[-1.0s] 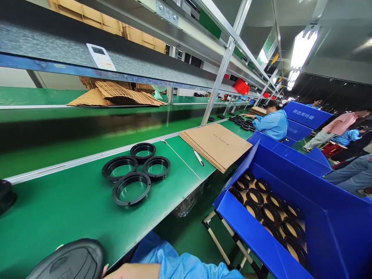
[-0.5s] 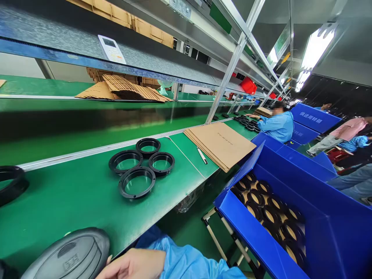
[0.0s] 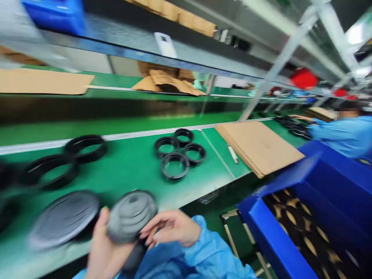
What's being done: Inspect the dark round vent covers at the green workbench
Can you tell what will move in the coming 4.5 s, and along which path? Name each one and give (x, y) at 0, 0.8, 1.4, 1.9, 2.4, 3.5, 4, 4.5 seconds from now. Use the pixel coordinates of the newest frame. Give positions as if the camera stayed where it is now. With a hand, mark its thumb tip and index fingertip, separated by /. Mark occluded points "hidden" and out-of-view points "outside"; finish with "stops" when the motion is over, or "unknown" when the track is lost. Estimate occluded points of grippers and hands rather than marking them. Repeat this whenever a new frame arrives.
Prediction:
dark round louvered vent cover: (133, 215) (138, 225) (137, 227) (137, 226) (137, 225) (171, 162) (165, 171) (165, 176)
right hand: (157, 241)/(144, 233) (153, 213)/(142, 209) (162, 201)/(149, 205) (164, 204)/(150, 208) (160, 211)/(147, 205) (158, 179)/(170, 149) (147, 177)/(158, 149) (157, 175)/(163, 160)

